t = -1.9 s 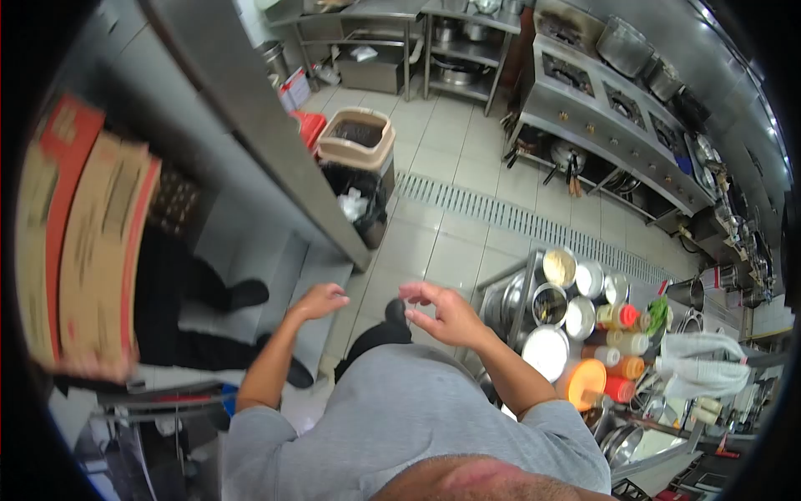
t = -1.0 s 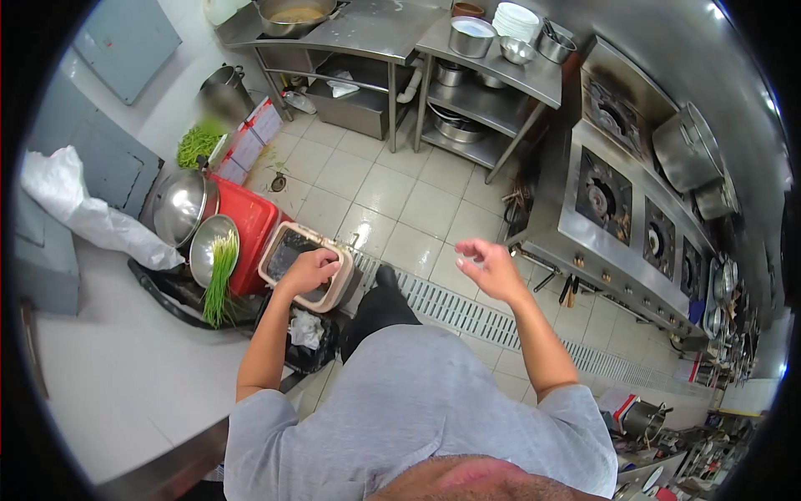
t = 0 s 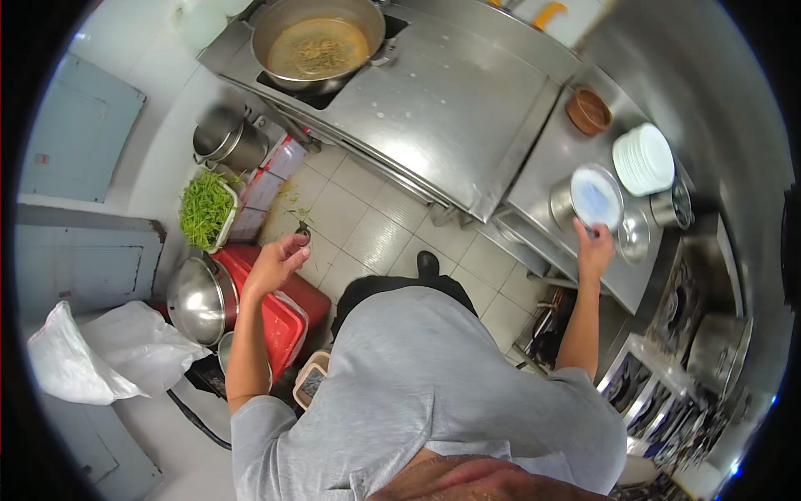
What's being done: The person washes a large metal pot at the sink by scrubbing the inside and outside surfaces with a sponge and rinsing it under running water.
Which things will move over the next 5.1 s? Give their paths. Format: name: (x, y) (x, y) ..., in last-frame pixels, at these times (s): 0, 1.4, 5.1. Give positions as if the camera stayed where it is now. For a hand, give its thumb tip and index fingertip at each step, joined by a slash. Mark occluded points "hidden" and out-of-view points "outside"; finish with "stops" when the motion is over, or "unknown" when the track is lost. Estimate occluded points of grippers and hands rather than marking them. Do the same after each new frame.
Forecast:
small steel container of soapy water: (587, 200) (467, 68) (467, 68)
light blue sponge: (596, 198) (461, 46) (251, 47)
left hand: (309, 253)/(307, 242) (288, 55)/(293, 52) (261, 10)/(253, 20)
right hand: (578, 222)/(594, 230) (466, 68)/(472, 55) (257, 67)/(262, 58)

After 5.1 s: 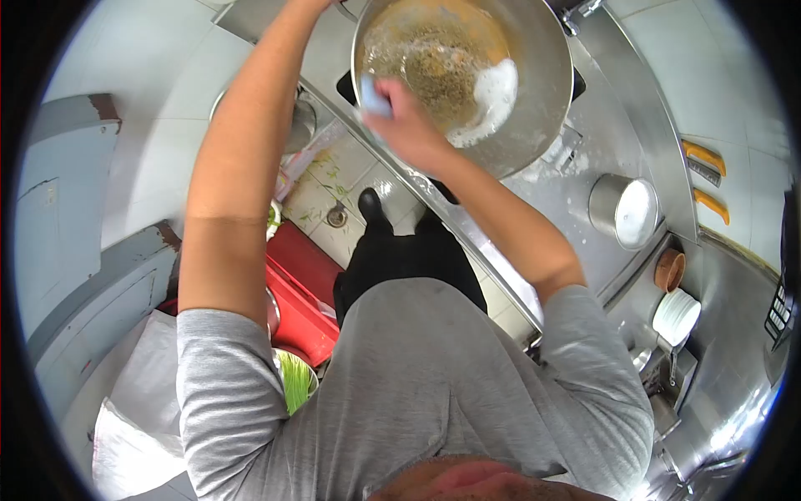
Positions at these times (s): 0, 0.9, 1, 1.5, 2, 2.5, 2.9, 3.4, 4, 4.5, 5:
large metal pot with black handles: (461, 75) (465, 61) (463, 59) (462, 59) (464, 57) (467, 53) (478, 50) (478, 54) (479, 60) (486, 52) (487, 40)
light blue sponge: (374, 96) outside (389, 10) (462, 135) (532, 85) (555, 35) (566, 62) (553, 111) (482, 125) (397, 56) outside
right hand: (367, 118)/(374, 90) outside (390, 8)/(394, 1) (475, 146)/(457, 140) (541, 86)/(540, 82) (566, 58)/(557, 46) (579, 85)/(567, 71) (568, 123)/(551, 110) (495, 125)/(493, 118) (396, 59)/(395, 58) outside

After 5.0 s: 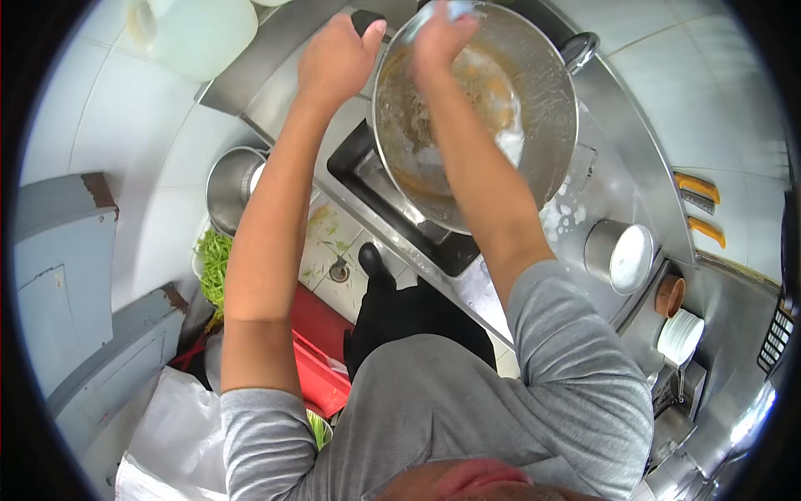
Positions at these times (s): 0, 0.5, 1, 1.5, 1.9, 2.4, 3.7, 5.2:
large metal pot with black handles: (476, 119) (469, 112) (458, 116) (456, 114) (455, 117) (454, 120) (463, 141) (470, 134)
light blue sponge: (444, 13) (476, 21) (511, 147) (518, 36) (516, 29) (523, 144) (506, 144) (531, 163)
left hand: (384, 24)/(346, 38) (384, 35)/(352, 37) (375, 38)/(351, 37) (376, 37)/(351, 37) (375, 34)/(348, 33) (369, 34)/(343, 31) (377, 30)/(348, 33) (375, 27)/(345, 28)
right hand: (427, 9)/(438, 17) (467, 13)/(476, 17) (519, 156)/(515, 155) (524, 55)/(516, 44) (533, 57)/(526, 47) (531, 134)/(522, 122) (506, 152)/(509, 138) (547, 172)/(536, 162)

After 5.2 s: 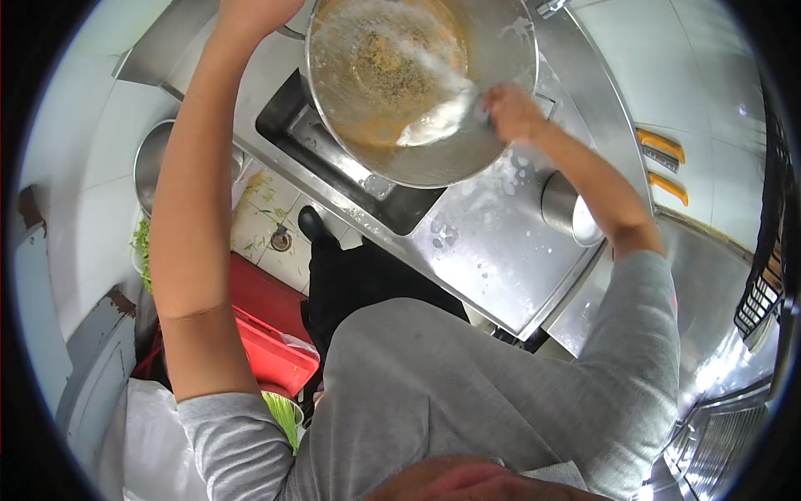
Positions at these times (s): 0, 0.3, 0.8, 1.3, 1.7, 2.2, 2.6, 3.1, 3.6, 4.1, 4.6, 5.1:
large metal pot with black handles: (422, 75) (422, 68) (425, 49) (428, 49) (426, 47) (418, 45) (418, 47) (413, 61) (423, 56) (417, 56) (422, 47) (428, 47)
light blue sponge: (484, 110) (374, 146) (327, 41) outside outside (472, 9) outside (452, 19) (503, 90) (464, 52) outside (325, 16)
right hand: (502, 120)/(490, 110) (386, 144)/(390, 149) (322, 27)/(324, 24) outside outside (483, 23)/(473, 10) (509, 17)/(502, 6) (454, 31)/(451, 21) (513, 102)/(509, 96) (470, 66)/(468, 50) outside (297, 25)/(330, 6)

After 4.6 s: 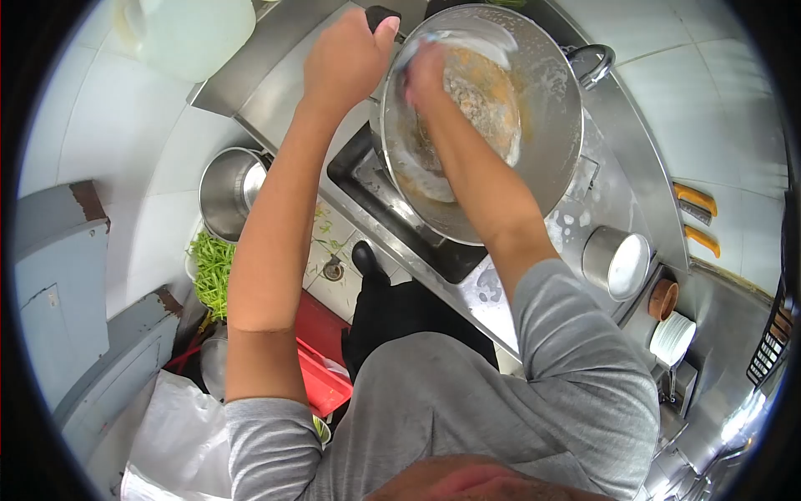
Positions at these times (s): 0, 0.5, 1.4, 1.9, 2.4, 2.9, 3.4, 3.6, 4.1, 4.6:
large metal pot with black handles: (481, 124) (486, 124) (485, 122) (478, 126) (482, 134) (481, 139) (479, 149) (481, 147) (489, 149) (533, 237)
light blue sponge: (419, 46) (397, 86) (452, 26) (502, 165) (525, 195) (411, 60) (428, 67) (510, 128) (491, 257) (628, 244)
left hand: (395, 20)/(358, 37) (392, 21)/(360, 32) (396, 20)/(364, 31) (395, 22)/(362, 35) (390, 18)/(357, 33) (383, 16)/(354, 27) (384, 18)/(349, 26) (380, 18)/(353, 26) (409, 243)/(413, 226) (538, 166)/(541, 165)
right hand: (427, 36)/(408, 38) (372, 93)/(400, 76) (457, 13)/(460, 22) (512, 175)/(507, 167) (548, 179)/(541, 168) (402, 68)/(399, 70) (427, 73)/(429, 55) (513, 135)/(509, 124) (488, 265)/(483, 245) (592, 259)/(588, 219)

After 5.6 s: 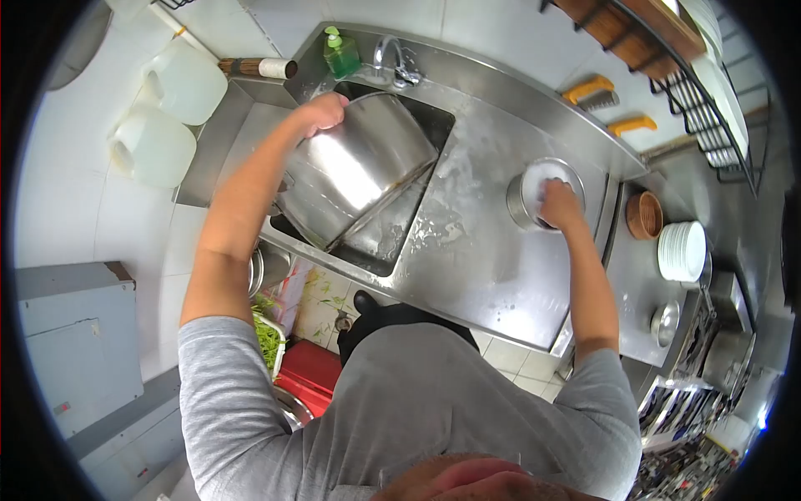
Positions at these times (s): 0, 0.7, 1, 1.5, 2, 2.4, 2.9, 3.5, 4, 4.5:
large metal pot with black handles: (357, 168) (350, 174) (353, 172) (331, 167) (341, 173) (363, 173) (357, 174) (340, 168) (345, 171) (346, 176)
chrome faucet handle: (404, 79) (406, 81) (389, 86) hidden hidden hidden hidden (412, 83) (409, 80) (391, 82)
left hand: (335, 117)/(346, 109) (338, 133)/(349, 127) (348, 127)/(357, 120) (311, 123)/(312, 114) (327, 123)/(329, 113) (362, 120)/(359, 112) (349, 115)/(344, 102) (312, 215)/(289, 168) (302, 216)/(294, 198) (307, 218)/(292, 193)
right hand: (540, 198)/(542, 185) (409, 80)/(412, 70) (398, 88)/(395, 78) (359, 88)/(353, 95) (355, 99)/(342, 105) (374, 89)/(366, 92) (363, 94)/(356, 93) (422, 74)/(417, 86) (420, 71)/(404, 88) (535, 206)/(545, 181)

